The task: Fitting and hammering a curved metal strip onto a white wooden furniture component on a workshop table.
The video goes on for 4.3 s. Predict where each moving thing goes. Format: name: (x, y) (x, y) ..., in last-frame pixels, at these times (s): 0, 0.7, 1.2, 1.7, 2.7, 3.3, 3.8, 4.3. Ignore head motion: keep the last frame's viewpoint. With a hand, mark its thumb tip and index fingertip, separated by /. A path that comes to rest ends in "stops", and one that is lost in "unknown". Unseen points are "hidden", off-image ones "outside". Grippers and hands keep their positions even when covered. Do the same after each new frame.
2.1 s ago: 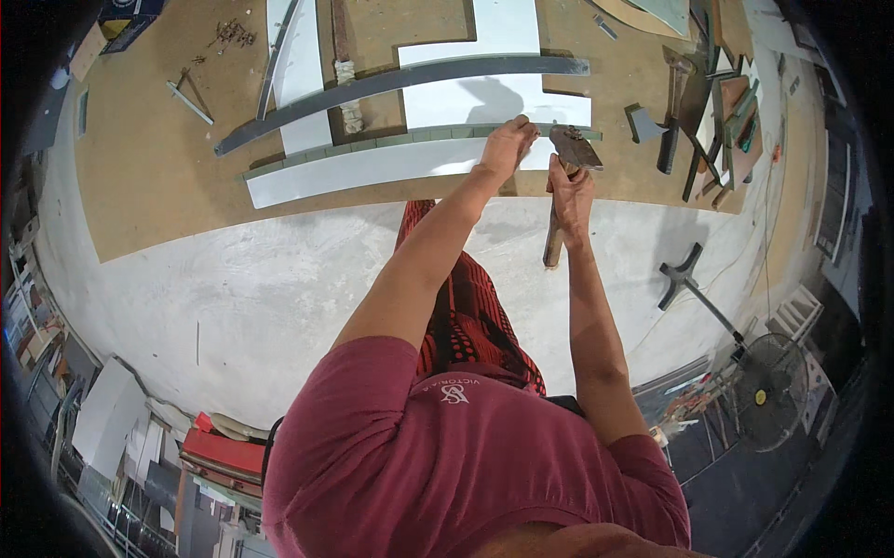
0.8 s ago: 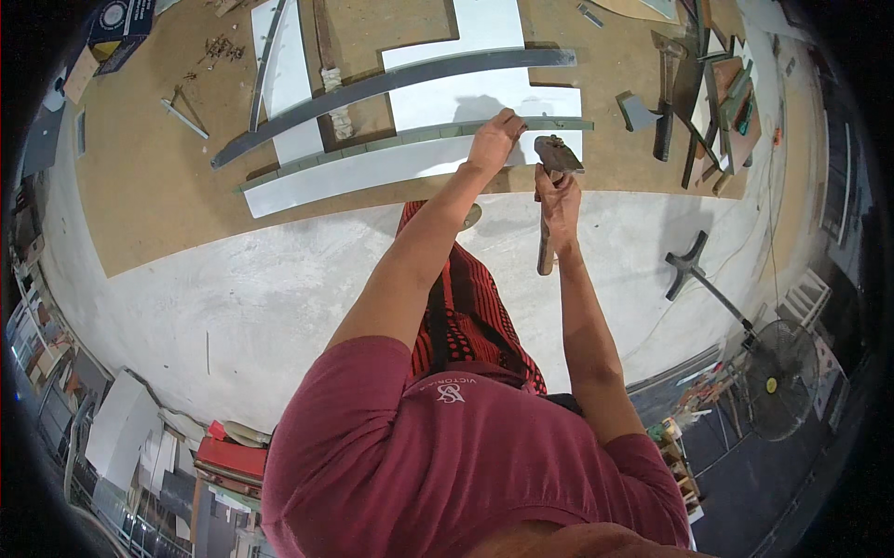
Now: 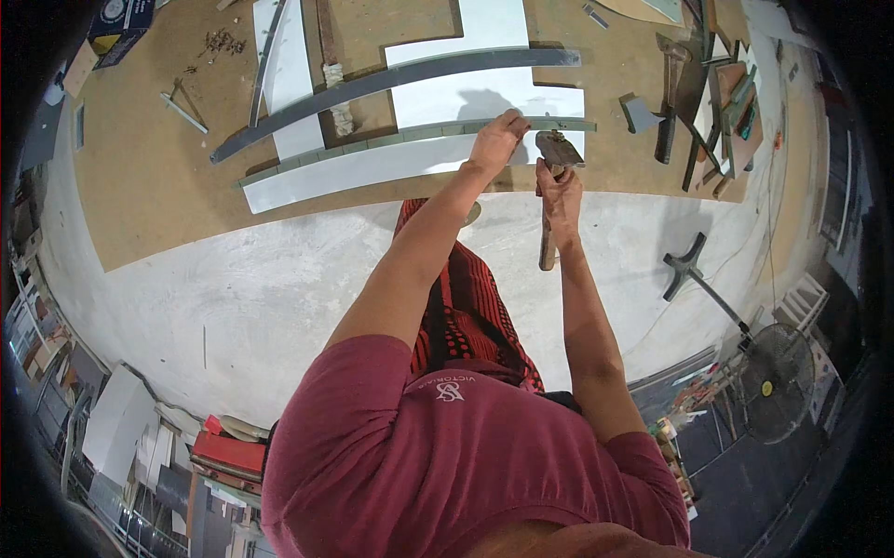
wooden-handled hammer: (557, 172) (553, 157) (553, 156) (557, 204) (539, 266) (537, 270) (542, 261) (531, 166)
left hand: (527, 130)/(526, 125) (521, 131)/(524, 125) (522, 131)/(525, 125) (511, 130)/(510, 118) (475, 158)/(479, 160) (483, 123)/(478, 118) (486, 125)/(482, 122) (486, 129)/(485, 123)
right hand: (539, 161)/(542, 176) (535, 148)/(539, 156) (534, 147)/(539, 155) (541, 198)/(545, 208) (527, 262)/(532, 264) (525, 266)/(530, 273) (529, 257)/(534, 263) (507, 164)/(519, 171)

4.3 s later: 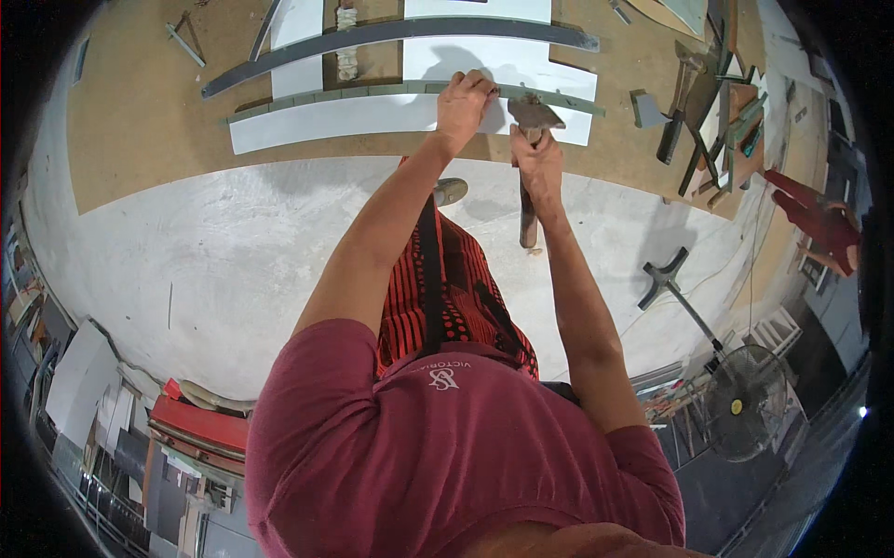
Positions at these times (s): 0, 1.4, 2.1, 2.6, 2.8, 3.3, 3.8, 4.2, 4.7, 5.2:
wooden-handled hammer: (534, 137) (527, 140) (518, 116) (546, 209) (548, 248) (519, 280) (399, 245) (415, 272) (427, 298) (423, 329)
small metal nail: hidden hidden hidden hidden hidden hidden hidden outside (379, 91) (460, 76)
left hand: (492, 95)/(491, 89) (490, 97)/(490, 90) (488, 98)/(491, 89) (447, 123)/(443, 100) (347, 158)/(338, 142) (201, 54)/(203, 50) outside (212, 3)/(213, 0) (377, 92)/(377, 93) (463, 77)/(458, 71)
right hand: (510, 130)/(520, 142) (509, 130)/(513, 143) (501, 110)/(507, 125) (530, 208)/(537, 215) (536, 252)/(541, 248) (493, 273)/(500, 280) (383, 238)/(393, 245) (398, 265)/(405, 273) (419, 293)/(420, 301) (417, 325)/(414, 330)

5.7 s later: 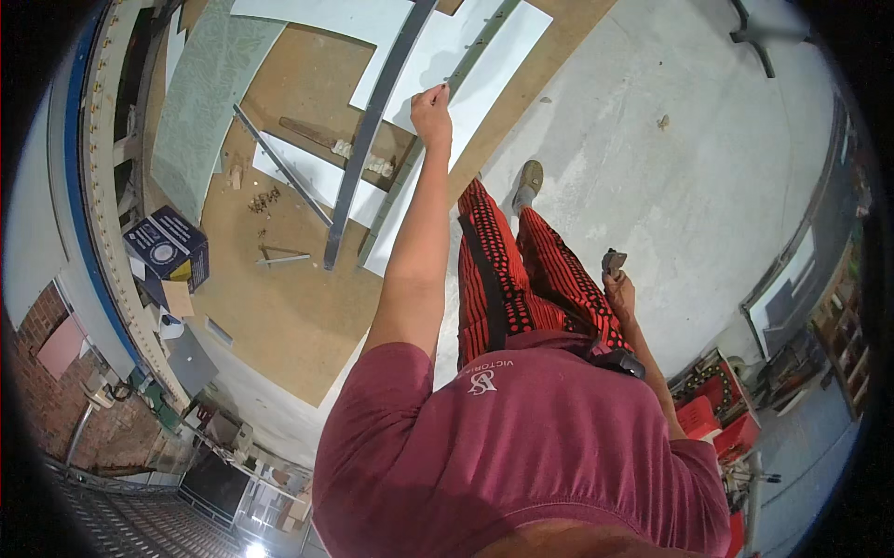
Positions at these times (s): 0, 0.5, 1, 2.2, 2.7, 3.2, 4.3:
wooden-handled hammer: (615, 273) (612, 282) (614, 271) (491, 100) (497, 97) (572, 172) (530, 241)
small metal nail: (446, 85) (443, 85) (450, 87) (454, 88) (468, 82) (433, 93) (433, 93)
left hand: (447, 88)/(441, 87) (447, 87)/(440, 87) (450, 90)/(447, 88) (466, 95)/(464, 90) (473, 91)/(471, 84) (384, 175)/(370, 168) (265, 163)/(266, 161)
right hand: (606, 272)/(610, 279) (605, 281)/(608, 289) (604, 269)/(610, 274) (472, 106)/(488, 109) (474, 102)/(491, 107) (556, 181)/(572, 178) (513, 244)/(527, 243)

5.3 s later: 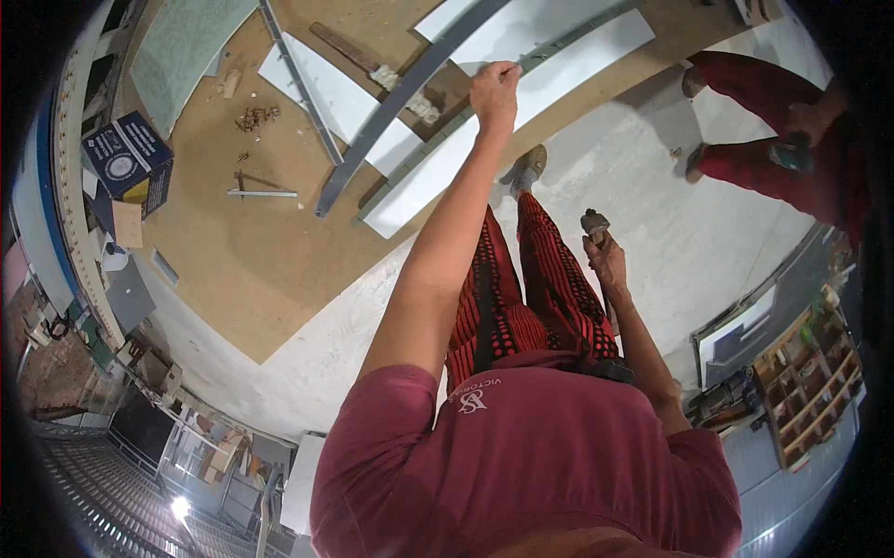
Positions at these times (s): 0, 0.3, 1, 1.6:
wooden-handled hammer: (598, 240) (612, 241) (603, 198) (577, 85)
small metal nail: (518, 63) (516, 61) (515, 66) (536, 67)
right hand: (586, 237)/(595, 240) (599, 240)/(607, 240) (589, 195)/(597, 193) (552, 84)/(560, 92)

